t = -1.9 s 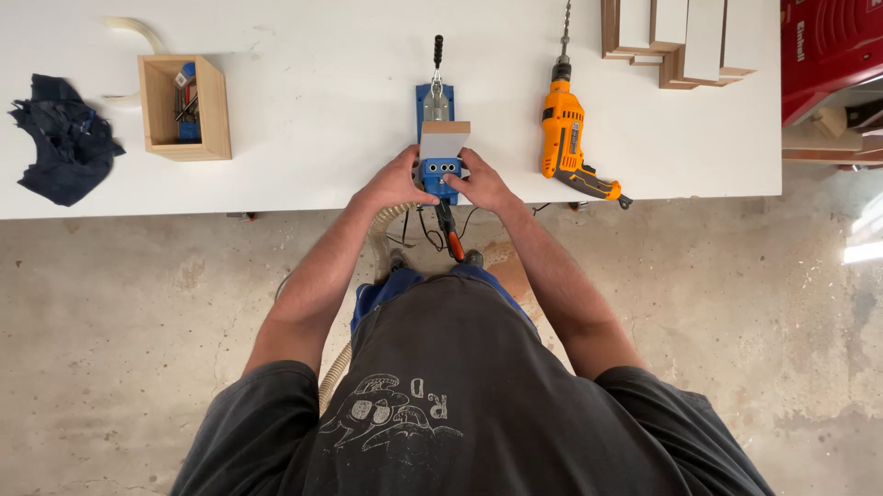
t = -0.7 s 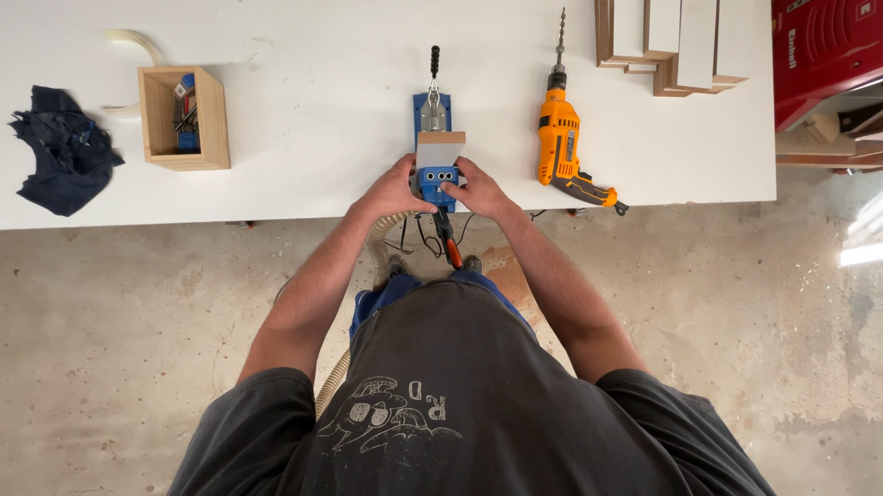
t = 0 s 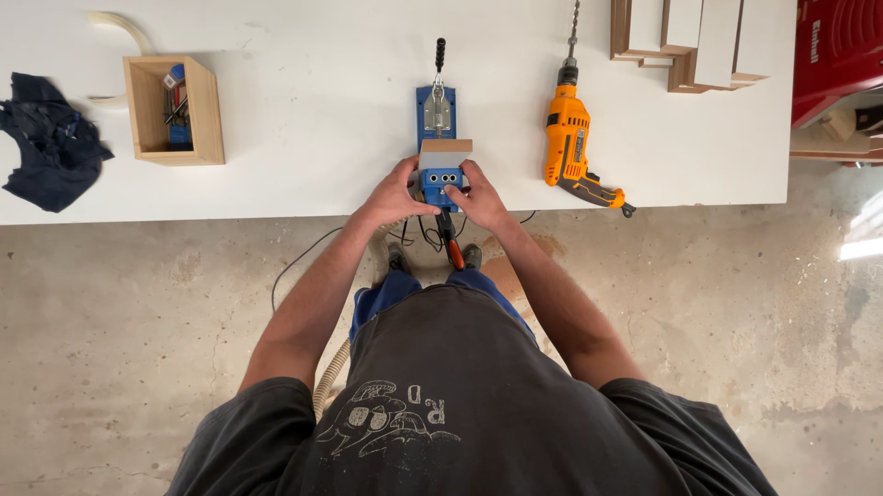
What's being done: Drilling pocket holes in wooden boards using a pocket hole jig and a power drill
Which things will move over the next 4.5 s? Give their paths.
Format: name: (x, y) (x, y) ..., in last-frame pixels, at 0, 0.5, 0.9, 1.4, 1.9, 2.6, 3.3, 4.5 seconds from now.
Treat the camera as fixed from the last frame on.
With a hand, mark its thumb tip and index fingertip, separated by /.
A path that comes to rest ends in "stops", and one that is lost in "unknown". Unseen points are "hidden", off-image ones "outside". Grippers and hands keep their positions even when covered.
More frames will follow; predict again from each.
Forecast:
orange power drill: (567, 135) (567, 135) (567, 135) (567, 135) (567, 135) (567, 135) (567, 135) (587, 192)
black-handled toggle clamp lever: (440, 54) (440, 54) (440, 54) (440, 54) (440, 54) (440, 54) (439, 131) (446, 117)
left hand: (440, 216)/(421, 160) (439, 216)/(421, 159) (439, 215)/(422, 158) (439, 216)/(421, 160) (441, 220)/(424, 160) (440, 215)/(431, 157) (439, 218)/(429, 159) (566, 192)/(547, 186)
right hand: (447, 187)/(454, 164) (446, 188)/(453, 169) (446, 189)/(453, 170) (446, 190)/(453, 172) (445, 188)/(453, 169) (446, 69)/(457, 39) (430, 117)/(423, 107) (570, 194)/(585, 178)

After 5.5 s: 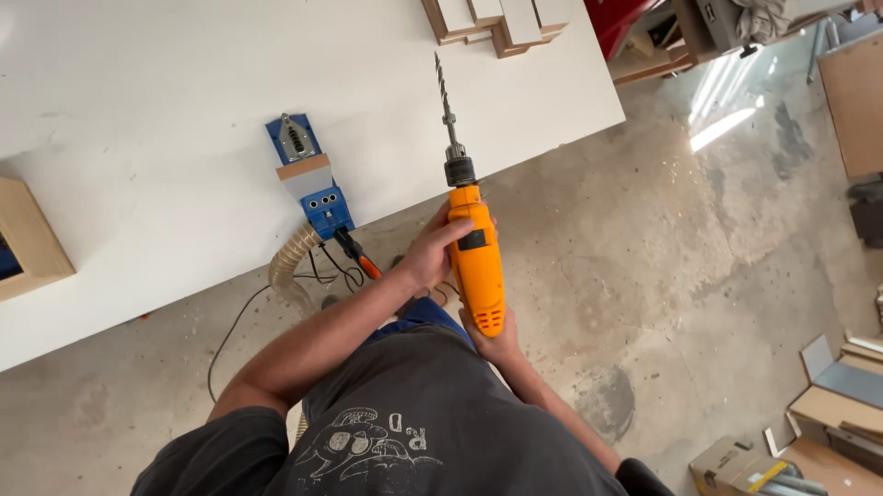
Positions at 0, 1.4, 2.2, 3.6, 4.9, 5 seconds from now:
orange power drill: (476, 258) (497, 260) (520, 262) (545, 232) (531, 258) (536, 254)
left hand: (477, 224)/(478, 192) (475, 248)/(511, 182) (509, 260)/(516, 191) (528, 234)/(518, 179) (521, 203)/(542, 183) (509, 213)/(522, 183)
right hand: (458, 313)/(467, 307) (460, 302)/(457, 293) (456, 311)/(451, 293) (512, 283)/(513, 257) (478, 295)/(477, 282) (488, 296)/(492, 277)

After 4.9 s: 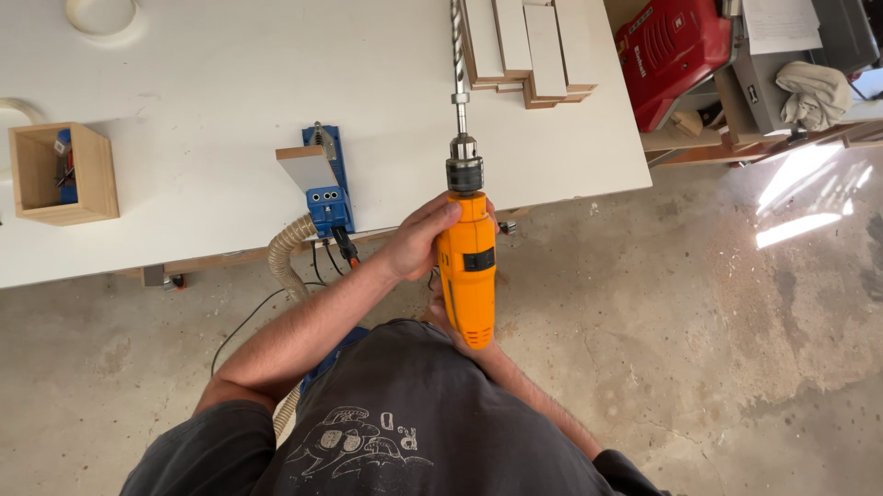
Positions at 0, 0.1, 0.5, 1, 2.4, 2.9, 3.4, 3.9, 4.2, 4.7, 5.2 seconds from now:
orange power drill: (469, 266) (479, 265) (442, 276) (386, 235) (317, 207) (324, 205) (314, 201) (312, 195) (317, 198) (331, 199) (329, 196)
left hand: (460, 205)/(490, 195) (450, 214)/(473, 192) (355, 254)/(402, 234) (309, 238)/(277, 174) (330, 228)/(317, 181) (332, 226)/(316, 178) stops
right hand: (430, 304)/(432, 291) (443, 310)/(451, 292) (493, 329)/(509, 330) (448, 277)/(453, 265) (370, 235)/(385, 229) (371, 247)/(390, 233) (355, 243)/(379, 242) (356, 231)/(382, 230) (357, 236)/(384, 231) (374, 234)/(397, 228) (368, 231)/(390, 221)

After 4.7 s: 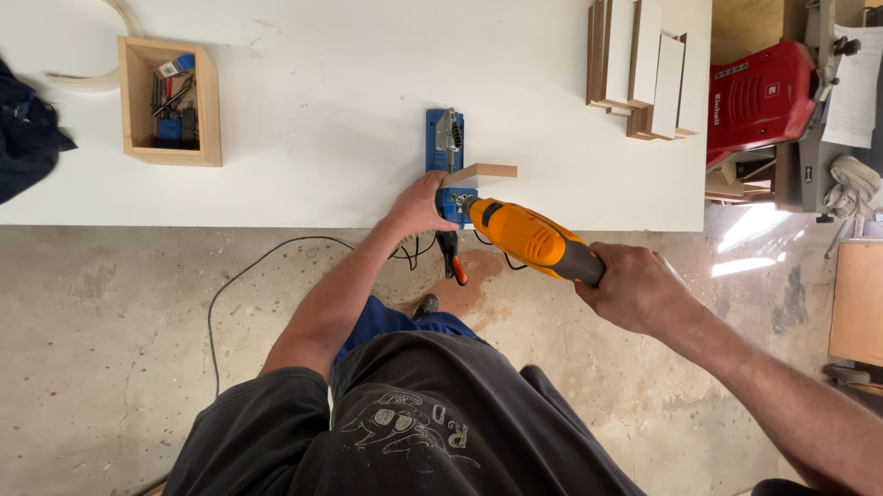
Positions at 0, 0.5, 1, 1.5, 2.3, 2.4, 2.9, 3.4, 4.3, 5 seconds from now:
orange power drill: (523, 234) (515, 219) (521, 223) (607, 281) (584, 260) (583, 259) (565, 251) (545, 235) (537, 223) (715, 270)
right hand: (580, 288)/(595, 283) (573, 282)/(584, 272) (573, 277)/(580, 262) (673, 335)/(665, 314) (643, 307)/(651, 302) (641, 306)/(645, 298) (629, 295)/(639, 290) (600, 287)/(606, 269) (589, 275)/(589, 251) (726, 326)/(726, 324)

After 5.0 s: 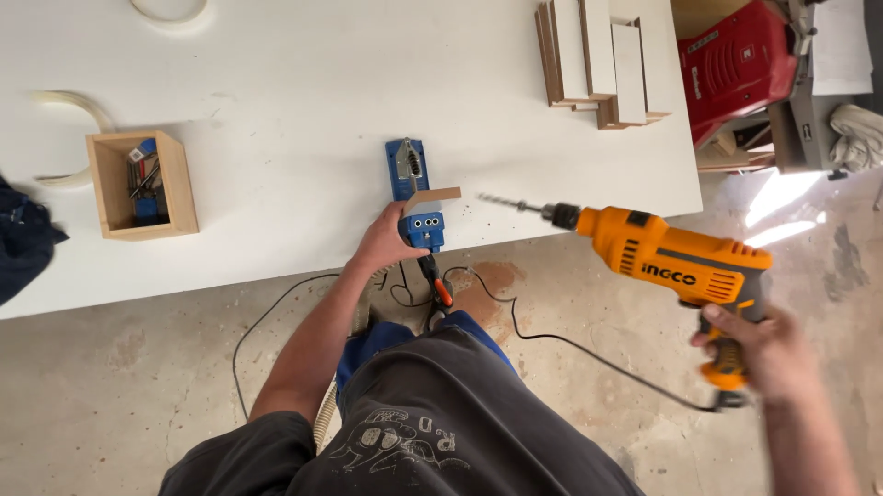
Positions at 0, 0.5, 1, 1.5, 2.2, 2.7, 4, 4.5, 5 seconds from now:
white laminated wooden board: (432, 197) (432, 197) (435, 196) (458, 193) (443, 197) (401, 176) (266, 252) (326, 206) (379, 167)
orange power drill: (672, 258) (575, 170) (552, 139) stops
black-handled toggle clamp lever: (414, 163) (414, 163) (414, 163) (414, 163) (405, 159) (407, 139) stops
left hand: (429, 252)/(410, 204) (420, 256)/(388, 211) (436, 234)/(391, 196) (438, 209)/(429, 184) (433, 205)/(426, 189) (371, 175)/(356, 154) (303, 264)/(283, 247) (353, 234)/(333, 219) (396, 197)/(384, 186)
right hand: (706, 313)/(709, 311) (588, 199)/(567, 200) (569, 164)/(550, 167) (565, 161)/(553, 183) (392, 182)/(395, 149) (440, 120)/(431, 110) (462, 171)/(453, 179) (456, 219)/(451, 224) (418, 205)/(430, 208)

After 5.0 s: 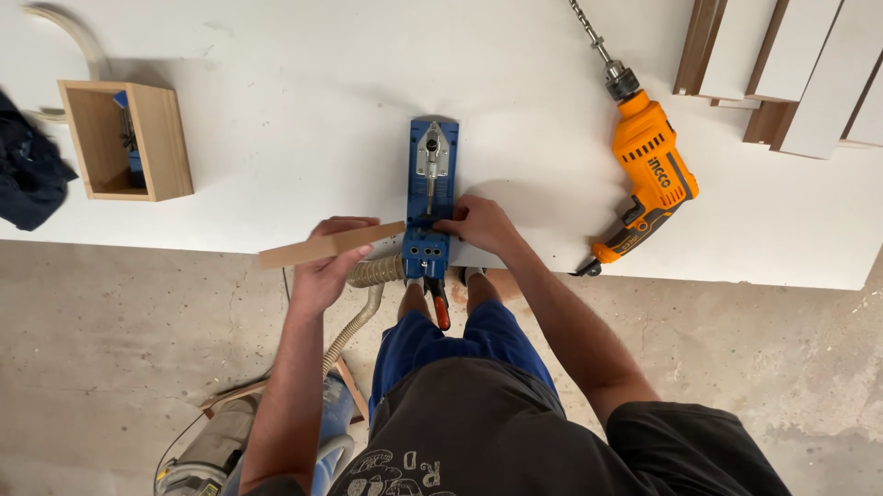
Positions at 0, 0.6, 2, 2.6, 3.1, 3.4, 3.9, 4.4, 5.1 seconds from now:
white laminated wooden board: (331, 244) (422, 236) (426, 223) stops
left hand: (379, 246)/(369, 226) (423, 255)/(425, 233) (417, 271)/(409, 221) (420, 288)/(407, 223) (418, 290)/(404, 224) (418, 290)/(404, 225) (418, 290)/(404, 225) (419, 289)/(405, 223) (417, 291)/(411, 220)
right hand: (433, 222)/(453, 220) (436, 254)/(440, 239) (423, 263)/(439, 239) (424, 263)/(439, 242) (420, 269)/(436, 248) (421, 271)/(434, 251) (419, 271)/(435, 251) (419, 269)/(434, 248) (415, 153)/(412, 139)

